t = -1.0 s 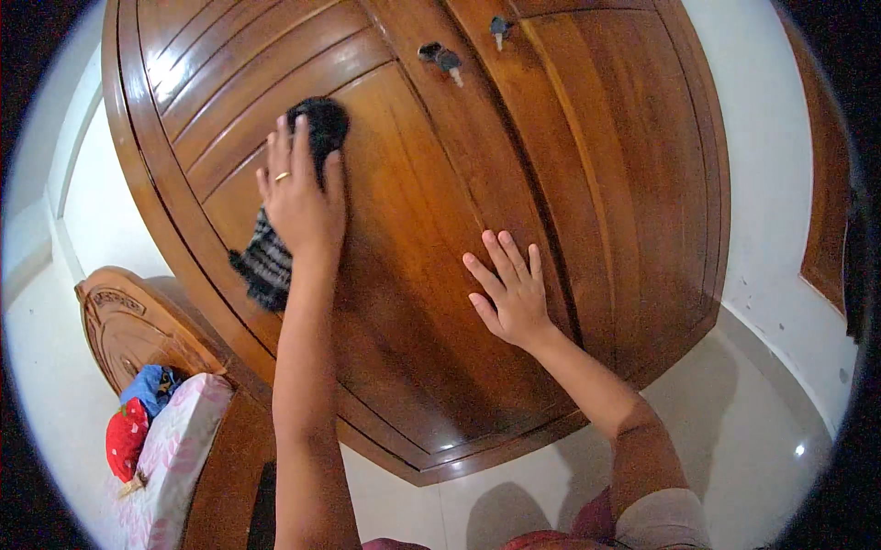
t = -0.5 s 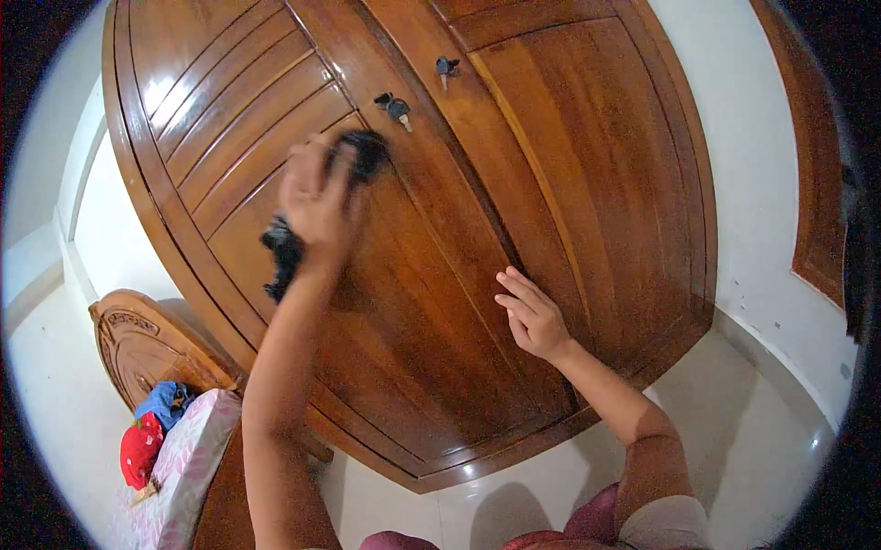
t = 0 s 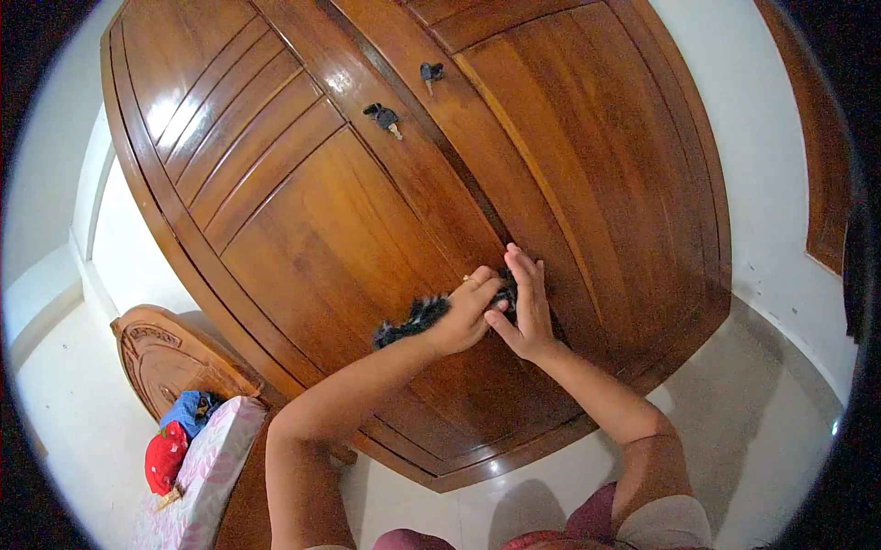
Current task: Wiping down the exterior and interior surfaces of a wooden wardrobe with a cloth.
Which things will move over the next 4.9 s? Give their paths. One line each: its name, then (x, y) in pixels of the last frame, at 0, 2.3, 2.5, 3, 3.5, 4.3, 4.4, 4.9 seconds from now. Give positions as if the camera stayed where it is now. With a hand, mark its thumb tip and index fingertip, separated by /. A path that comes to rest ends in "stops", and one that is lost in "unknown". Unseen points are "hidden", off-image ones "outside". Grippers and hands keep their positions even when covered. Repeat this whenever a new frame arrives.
black and white checked cloth: (438, 311) (490, 360) (496, 358) (550, 359) (581, 376) (608, 428) (598, 443) (489, 547)
wooden wardrobe door: (310, 206) (310, 206) (328, 208) (334, 194) (349, 198) (288, 255) (272, 263) (191, 469)
keys with black heads: (384, 118) (379, 106) (378, 100) (384, 104) (384, 104) (384, 104) (384, 104) hidden
left hand: (499, 304)/(501, 288) (379, 102)/(359, 123) (368, 94)/(391, 119) (473, 168)/(459, 166) (486, 184)/(462, 195) (527, 342)/(452, 347) (502, 382)/(436, 378) (278, 542)/(189, 499)
right hand: (488, 311)/(508, 258) (497, 296)/(510, 294) (505, 290)/(517, 289) (527, 285)/(541, 280) (536, 340)/(548, 330) (571, 474)/(508, 445) (565, 487)/(500, 460) outside/(407, 540)

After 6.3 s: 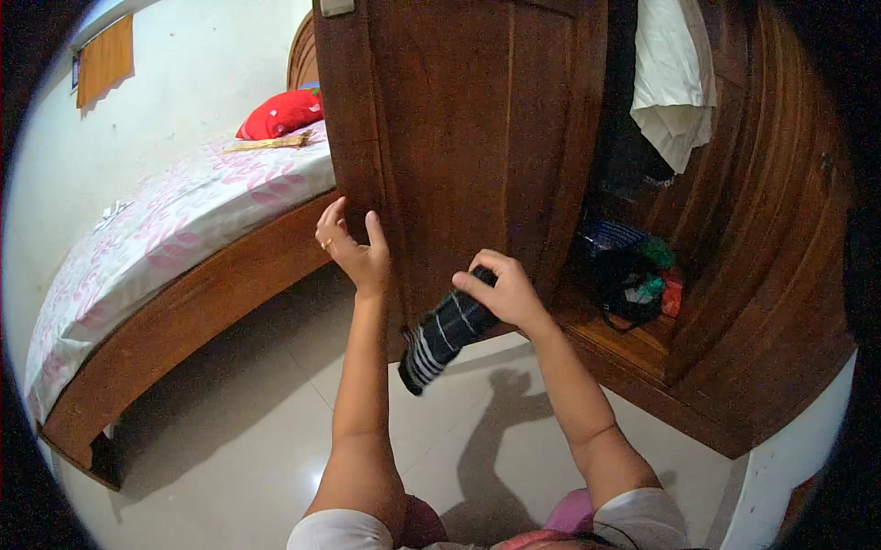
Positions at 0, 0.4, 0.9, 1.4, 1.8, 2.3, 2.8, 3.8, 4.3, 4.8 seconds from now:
black and white checked cloth: (447, 330) (466, 292) (468, 261) (453, 286) (371, 201) (349, 148) (417, 89) (375, 132) (413, 132) (498, 132)
wooden wardrobe door: (461, 151) (461, 151) (461, 151) (449, 136) (458, 117) (447, 104) (451, 94) (461, 94) stops
left hand: (366, 211)/(344, 201) (472, 284)/(471, 277) (466, 230)/(474, 231) (340, 205)/(335, 194) (353, 213)/(361, 221) (361, 215)/(362, 230) (359, 216)/(364, 228) (352, 217)/(365, 231) (350, 216)/(365, 232) (387, 211)/(373, 225)
right hand: (452, 280)/(472, 280) (497, 235)/(497, 247) (452, 268)/(500, 206) (471, 246)/(497, 225) (389, 221)/(382, 192) (351, 163)/(324, 145) (419, 86)/(413, 52) (383, 147)/(357, 120) (411, 132)/(397, 107) (495, 65)/(510, 40)

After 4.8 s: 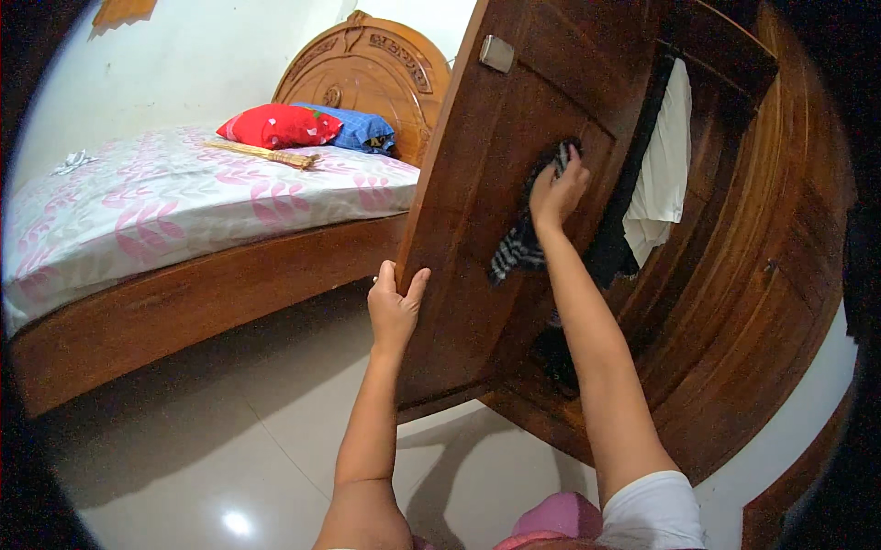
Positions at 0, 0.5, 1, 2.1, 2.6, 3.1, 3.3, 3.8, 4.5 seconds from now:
black and white checked cloth: (530, 220) (457, 224) (494, 228) (466, 302) (501, 300) (547, 191) (517, 267) (560, 210) (545, 236)
wooden wardrobe door: (523, 179) (520, 182) (519, 180) (520, 212) (522, 182) (506, 176) (501, 170) (506, 173) (511, 168)
left hand: (425, 270)/(402, 279) (410, 268)/(395, 282) (405, 266)/(395, 283) (476, 319)/(448, 277) (498, 296)/(505, 267) (541, 194)/(567, 168) (510, 282)/(534, 280) (563, 217)/(580, 207) (537, 253)/(556, 256)
right hand: (545, 163)/(564, 146) (469, 179)/(488, 154) (506, 188)/(522, 166) (479, 287)/(478, 275) (545, 272)/(572, 267) (523, 297)/(548, 275) (523, 296)/(542, 276) stops

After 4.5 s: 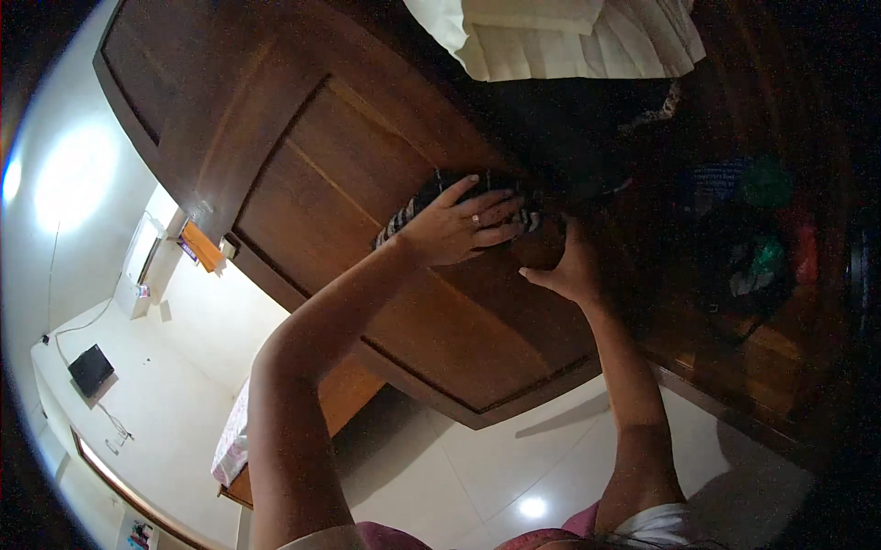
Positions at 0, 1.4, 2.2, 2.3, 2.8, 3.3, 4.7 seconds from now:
black and white checked cloth: (461, 206) (380, 220) (316, 286) (296, 278) (358, 345) (445, 402) (487, 343)
wooden wardrobe door: (372, 192) (377, 224) (376, 228) (373, 230) (383, 228) (436, 235) (448, 233)
left hand: (479, 227)/(506, 208) (393, 229)/(397, 195) (319, 280)/(311, 260) (298, 262)/(279, 243) (333, 317)/(314, 311) (424, 367)/(403, 361) (496, 348)/(478, 324)
right hand: (529, 268)/(562, 212) (527, 272)/(564, 214) (528, 271)/(560, 215) (527, 271)/(559, 214) (533, 271)/(566, 213) (545, 259)/(579, 212) (544, 255)/(581, 207)

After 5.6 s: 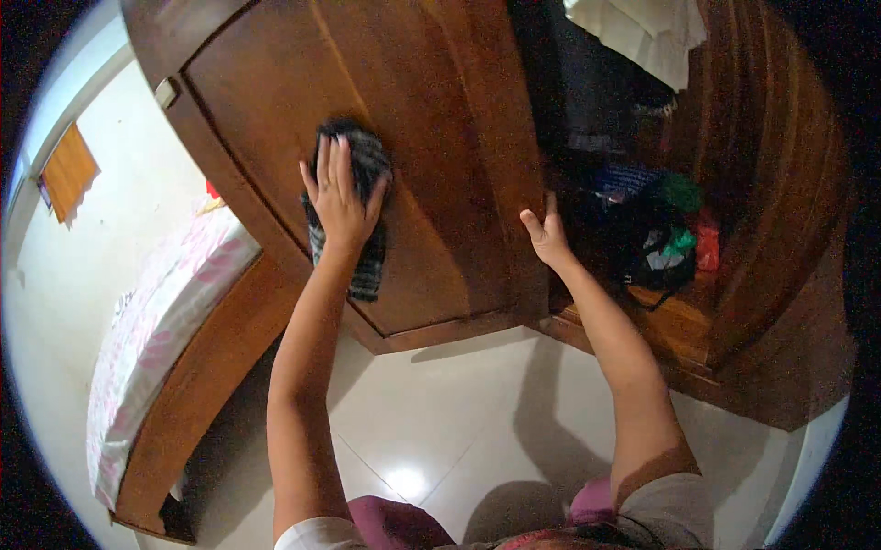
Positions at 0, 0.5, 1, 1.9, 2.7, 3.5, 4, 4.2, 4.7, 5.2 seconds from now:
black and white checked cloth: (352, 199) (490, 240) (464, 315) (334, 256) (423, 342) (400, 357) (513, 328) (455, 335) (364, 298) (426, 272)
wooden wardrobe door: (379, 131) (372, 138) (389, 165) (380, 164) (404, 168) (390, 198) (405, 198) (412, 187) (411, 173) (401, 169)
left hand: (387, 178)/(354, 141) (521, 256)/(542, 227) (493, 318)/(502, 307) (370, 221)/(326, 207) (421, 323)/(396, 340) (403, 332)/(390, 347) (449, 322)/(469, 334) (407, 315)/(416, 334) (393, 267)/(354, 256) (445, 276)/(446, 247)
right hand: (521, 211)/(542, 186) (558, 188)/(538, 188) (512, 209)/(520, 188) (527, 210)/(544, 197) (559, 208)/(572, 204) (558, 214)/(568, 207) (556, 212)/(561, 213) (562, 213)/(566, 217) (560, 215)/(558, 220) (555, 209)/(565, 206)

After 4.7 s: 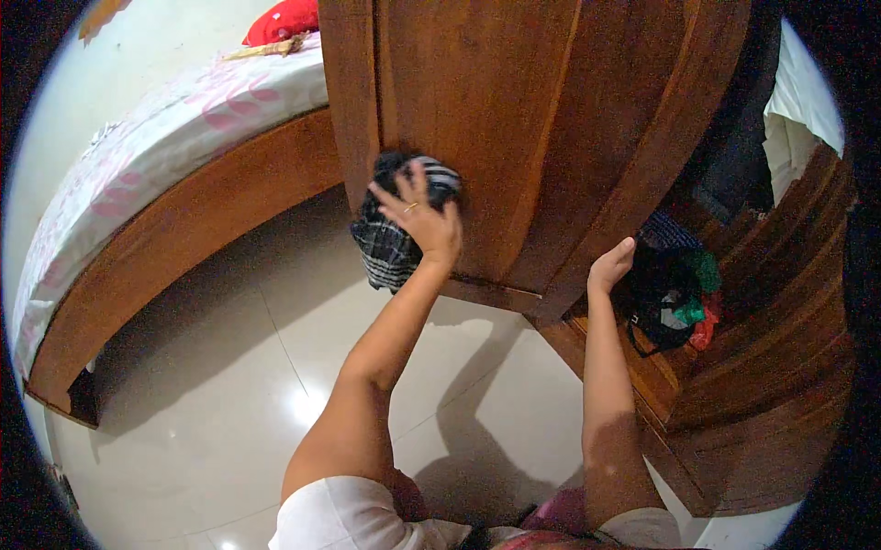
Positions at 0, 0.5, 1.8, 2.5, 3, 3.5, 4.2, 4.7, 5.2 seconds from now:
black and white checked cloth: (399, 220) (488, 224) (599, 263) (600, 244) (620, 226) (620, 149) (451, 162) (540, 209) (516, 298)
wooden wardrobe door: (516, 117) (505, 106) (505, 14) (512, 21) (509, 24) outside (493, 26) (493, 54) (525, 47)
left hand: (445, 201)/(414, 169) (502, 238)/(527, 212) (425, 110)/(420, 119) (337, 118)/(334, 129) (349, 128)/(300, 91) (354, 139)/(324, 98) (323, 155)/(307, 135) (311, 152)/(306, 140) (464, 228)/(458, 171)
right hand: (627, 237)/(615, 238) (625, 229)/(624, 228) (620, 207)/(626, 198) (662, 183)/(659, 207) (667, 189)/(658, 216) (559, 112)/(610, 104) (411, 151)/(392, 93) (532, 192)/(529, 149) (544, 241)/(532, 219)

